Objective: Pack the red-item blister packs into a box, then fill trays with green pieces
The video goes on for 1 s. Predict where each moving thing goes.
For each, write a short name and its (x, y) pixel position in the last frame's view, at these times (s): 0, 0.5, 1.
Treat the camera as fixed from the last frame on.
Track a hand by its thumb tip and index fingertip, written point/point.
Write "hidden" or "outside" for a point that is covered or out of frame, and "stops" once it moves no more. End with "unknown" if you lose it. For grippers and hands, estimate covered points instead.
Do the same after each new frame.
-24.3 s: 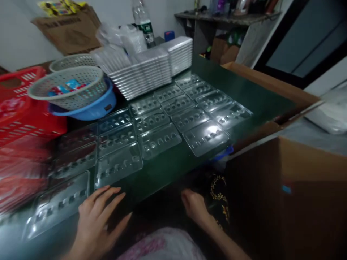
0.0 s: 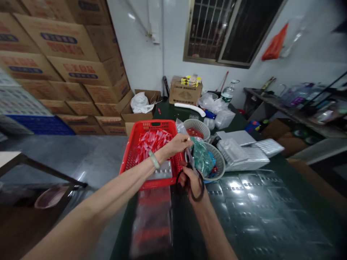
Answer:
clear bag of green pieces: (200, 154) (207, 150) (192, 156)
black-handled scissors: (192, 173) (215, 179) (196, 182)
left hand: (193, 145)/(186, 148) (202, 150)/(196, 155) (180, 160)/(174, 169)
right hand: (184, 169)/(179, 171) (207, 172)/(198, 174) (184, 180)/(187, 187)

